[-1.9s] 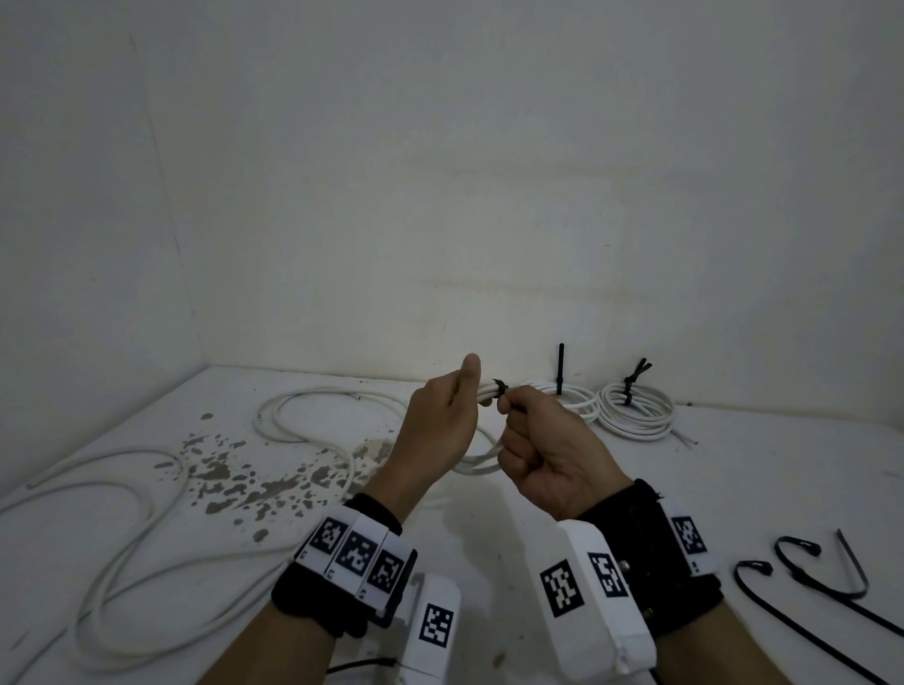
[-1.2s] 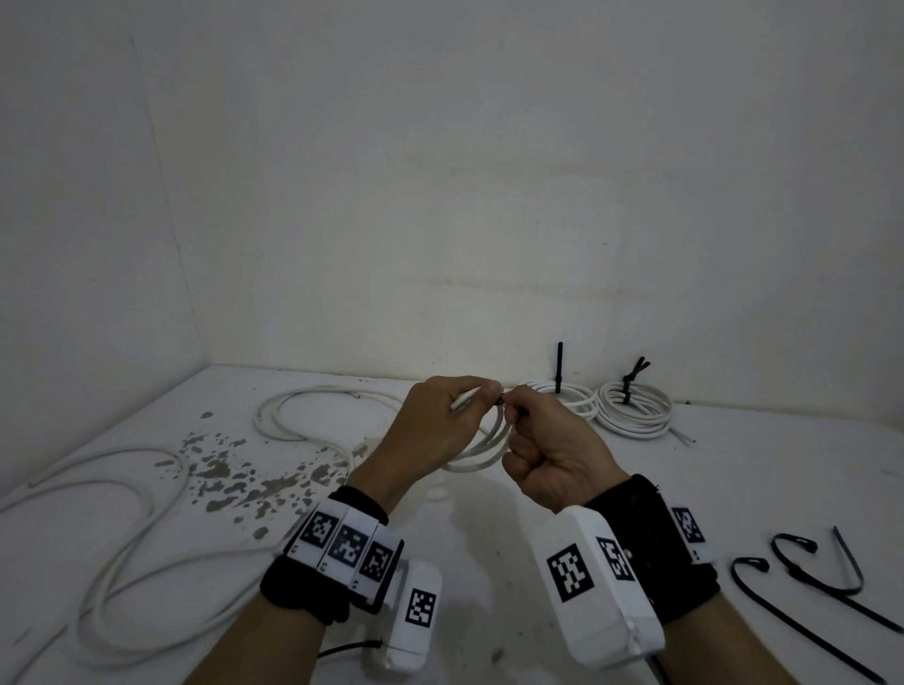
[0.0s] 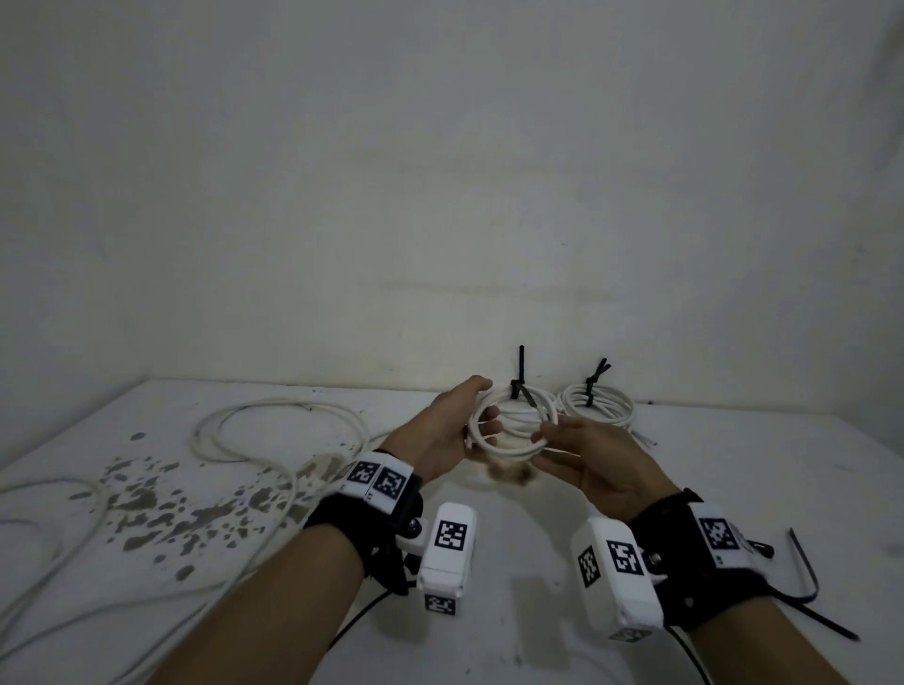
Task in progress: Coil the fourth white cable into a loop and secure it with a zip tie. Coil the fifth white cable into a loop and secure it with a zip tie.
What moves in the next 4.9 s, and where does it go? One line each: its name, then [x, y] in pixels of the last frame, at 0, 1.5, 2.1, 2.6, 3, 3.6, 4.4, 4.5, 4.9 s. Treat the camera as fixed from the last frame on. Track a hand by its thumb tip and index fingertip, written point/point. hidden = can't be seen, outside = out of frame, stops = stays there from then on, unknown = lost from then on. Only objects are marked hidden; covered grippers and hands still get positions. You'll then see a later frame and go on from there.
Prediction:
white cable: [240, 551] [240, 551] [259, 578] [232, 335] [265, 264] [349, 302] [335, 502] [284, 431] [347, 382]
left hand: [492, 387]/[499, 400] [441, 373]/[444, 374] [206, 498]/[222, 477] [193, 427]/[174, 474] [162, 306]/[139, 350] [318, 344]/[263, 376] [290, 253]/[312, 248] [354, 306]/[381, 312] [363, 331]/[355, 398]
right hand: [543, 428]/[538, 425] [464, 420]/[474, 426] [303, 556]/[300, 531] [256, 232]/[283, 240] [338, 273]/[360, 262] [405, 266]/[425, 300] [320, 443]/[392, 479] [280, 429]/[358, 464] [332, 342]/[413, 354]

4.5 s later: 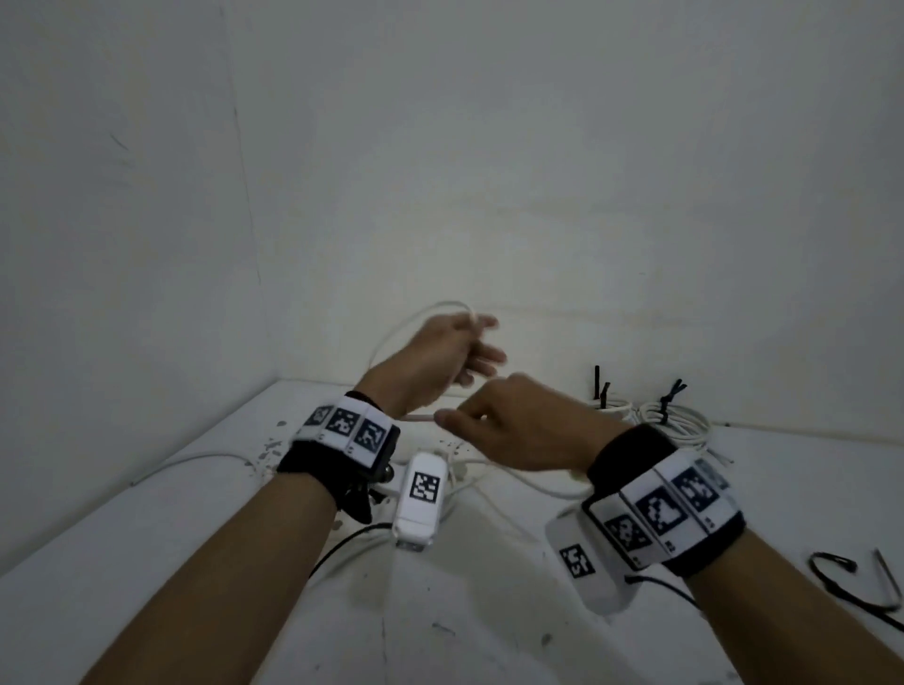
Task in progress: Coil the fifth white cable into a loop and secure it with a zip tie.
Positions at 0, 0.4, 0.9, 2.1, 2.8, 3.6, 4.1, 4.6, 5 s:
white cable: [431, 417] [482, 382] [472, 389] [461, 393] [464, 384] [436, 385] [451, 398] [479, 391] [477, 396]
left hand: [475, 326]/[494, 331] [489, 345]/[485, 395] [430, 339]/[414, 383] [445, 339]/[434, 362] [441, 349]/[424, 381] [372, 316]/[370, 335] [446, 328]/[452, 358] [486, 357]/[463, 401] [450, 349]/[421, 385]
right hand: [437, 412]/[488, 443] [473, 352]/[530, 363] [500, 331]/[534, 363] [469, 359]/[466, 304] [491, 341]/[501, 359] [493, 425]/[538, 452] [452, 372]/[478, 412] [496, 382]/[506, 382] [519, 357]/[529, 379]

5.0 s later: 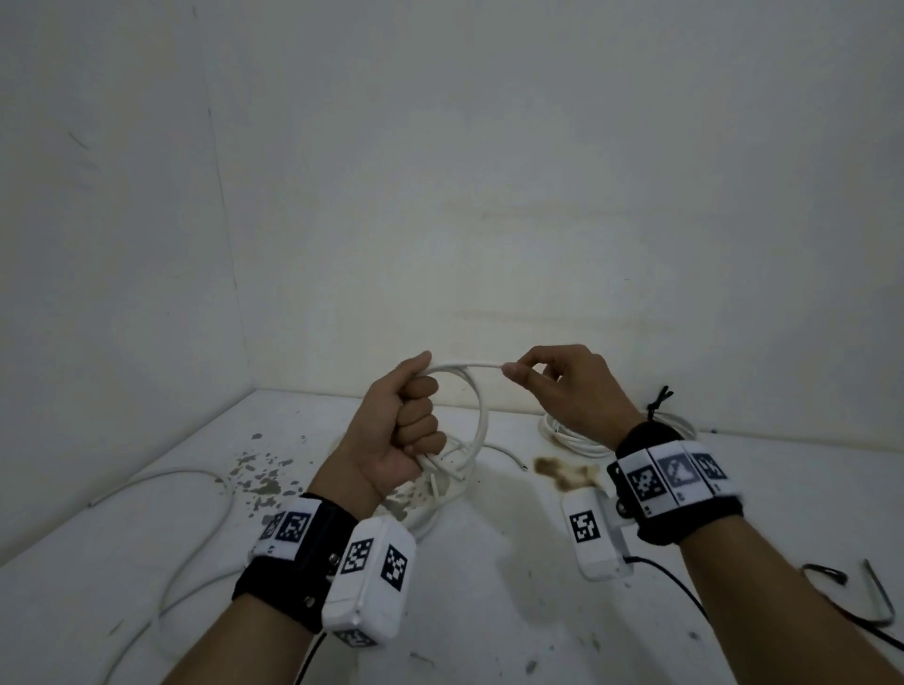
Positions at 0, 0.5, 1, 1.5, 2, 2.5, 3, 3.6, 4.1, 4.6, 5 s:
white cable: [459, 407] [462, 400] [481, 408] [488, 419] [497, 432] [478, 413] [458, 414] [464, 407] [458, 402] [465, 435] [477, 453]
left hand: [430, 358]/[399, 397] [418, 360]/[402, 390] [433, 371]/[427, 391] unknown
right hand: [502, 366]/[514, 388] [579, 390]/[559, 379] [564, 410]/[550, 418] [550, 460]/[553, 461] [560, 475]/[558, 477] [531, 435]/[536, 441] [516, 436]/[515, 442] [500, 420]/[506, 399] [441, 436]/[445, 433] [468, 393]/[457, 398] [466, 404]/[476, 418]

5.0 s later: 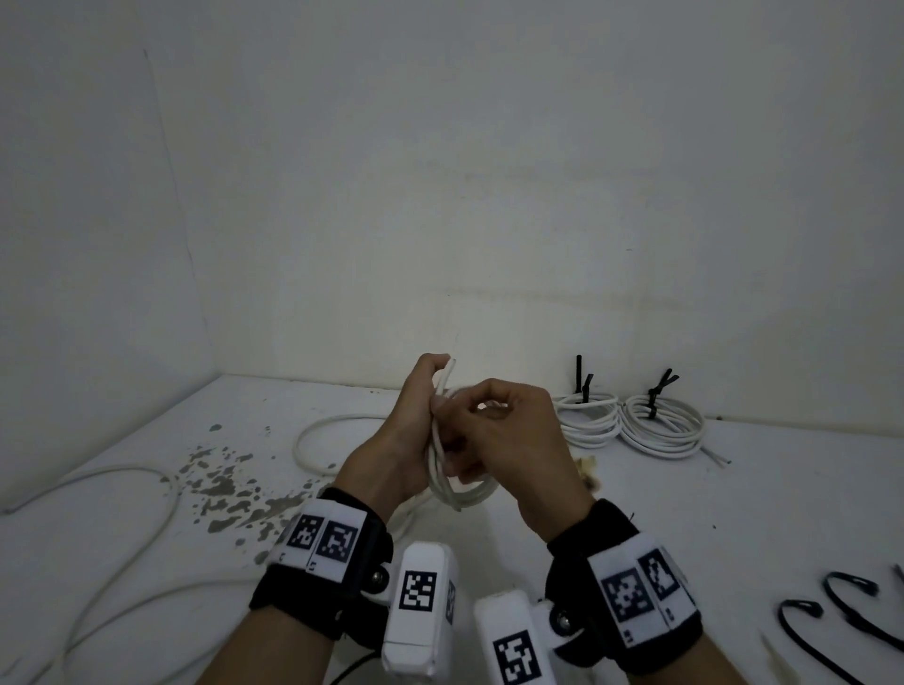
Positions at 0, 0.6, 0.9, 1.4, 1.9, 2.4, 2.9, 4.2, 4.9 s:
white cable: [452, 452] [482, 465] [489, 441] [494, 468] [509, 443] [509, 436] [517, 428] [545, 477] [705, 524]
black zip tie: [801, 640] [801, 640] [801, 640] [801, 640] [801, 640] [801, 640] [801, 640] [801, 640] outside
left hand: [452, 355]/[463, 413] [467, 350]/[492, 434] [474, 359]/[483, 418] [500, 370]/[493, 442] [485, 363]/[510, 418] [488, 366]/[486, 417] [483, 369]/[477, 403] [519, 405]/[515, 445] [683, 449]/[698, 495]
right hand: [437, 393]/[451, 411] [479, 407]/[476, 407] [503, 388]/[513, 388] [510, 423]/[492, 440] [531, 384]/[530, 398] [529, 392]/[527, 400] [534, 374]/[556, 392] [546, 416]/[548, 433] [774, 591]/[832, 616]

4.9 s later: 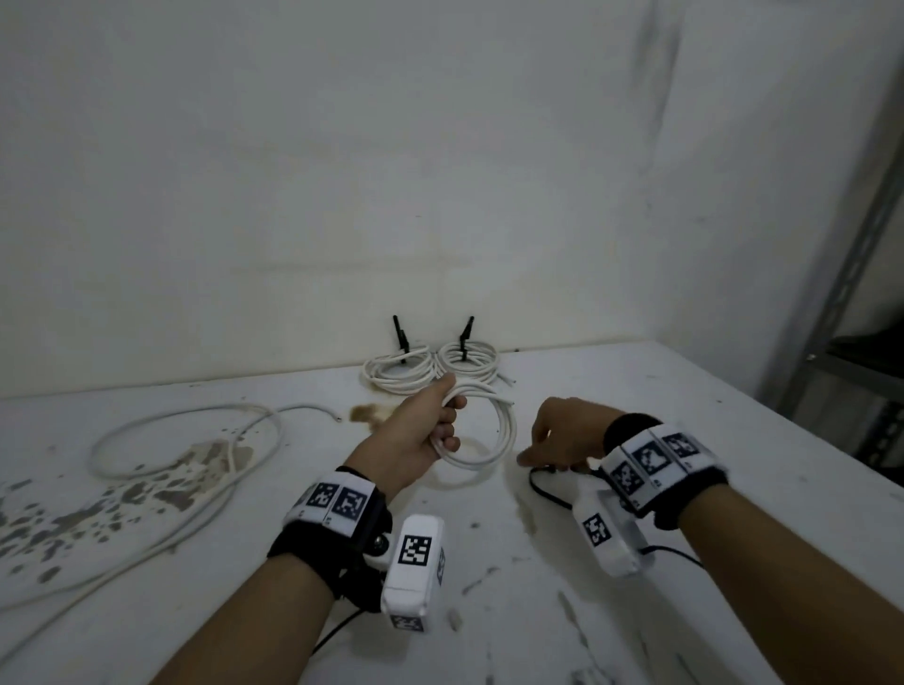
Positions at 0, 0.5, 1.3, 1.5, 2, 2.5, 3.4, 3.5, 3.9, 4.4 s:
white cable: [473, 427] [468, 421] [329, 435] [309, 425] [303, 422] [309, 429] [297, 435] [290, 435] [302, 429] [308, 438]
black zip tie: [544, 487] [559, 444] [232, 383] [201, 371] [170, 354] [211, 370] [220, 374] [217, 378] [215, 375] [177, 361]
left hand: [456, 374]/[465, 406] [445, 374]/[455, 400] [306, 385]/[311, 410] [296, 378]/[296, 391] [298, 372]/[297, 387] [304, 369]/[316, 366] [303, 386]/[322, 374] [301, 384]/[320, 372] [303, 370]/[319, 371] [293, 377]/[305, 380]
right hand: [522, 461]/[555, 466] [518, 411]/[529, 424] [321, 413]/[317, 406] [304, 405]/[303, 395] [292, 394]/[305, 396] [322, 358]/[326, 365] [330, 364]/[318, 362] [330, 367]/[316, 364] [326, 361]/[330, 368] [329, 328]/[335, 340]

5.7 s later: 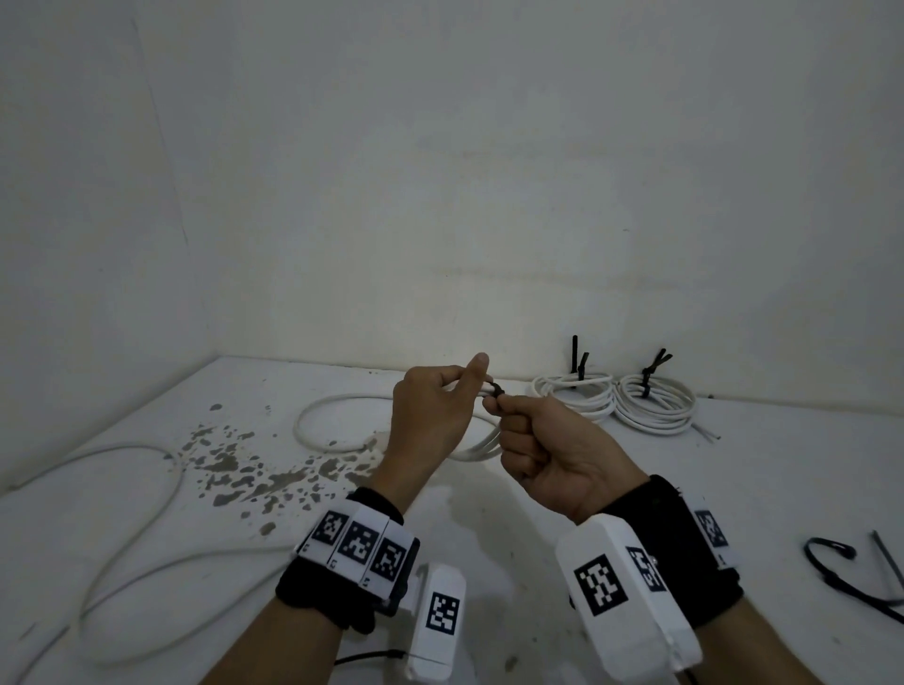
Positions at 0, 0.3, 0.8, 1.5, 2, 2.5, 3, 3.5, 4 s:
white cable: [480, 428] [484, 426] [496, 413] [565, 371] [583, 376] [576, 380] stops
black zip tie: [496, 390] [500, 382] [497, 382] [555, 344] [582, 347] [575, 355] stops
left hand: [485, 348]/[496, 376] [483, 350]/[500, 385] [460, 359]/[465, 382] [532, 374]/[544, 373] [557, 360]/[564, 374] [543, 370]/[531, 367] [529, 354]/[497, 354] [403, 350]/[410, 354] [280, 532]/[303, 502]
right hand: [497, 404]/[492, 405] [501, 397]/[499, 402] [524, 392]/[528, 404] [588, 375]/[597, 378] [613, 368]/[620, 369] [597, 381]/[609, 384] [611, 366]/[623, 371] [408, 467]/[408, 453] [344, 499]/[341, 488]

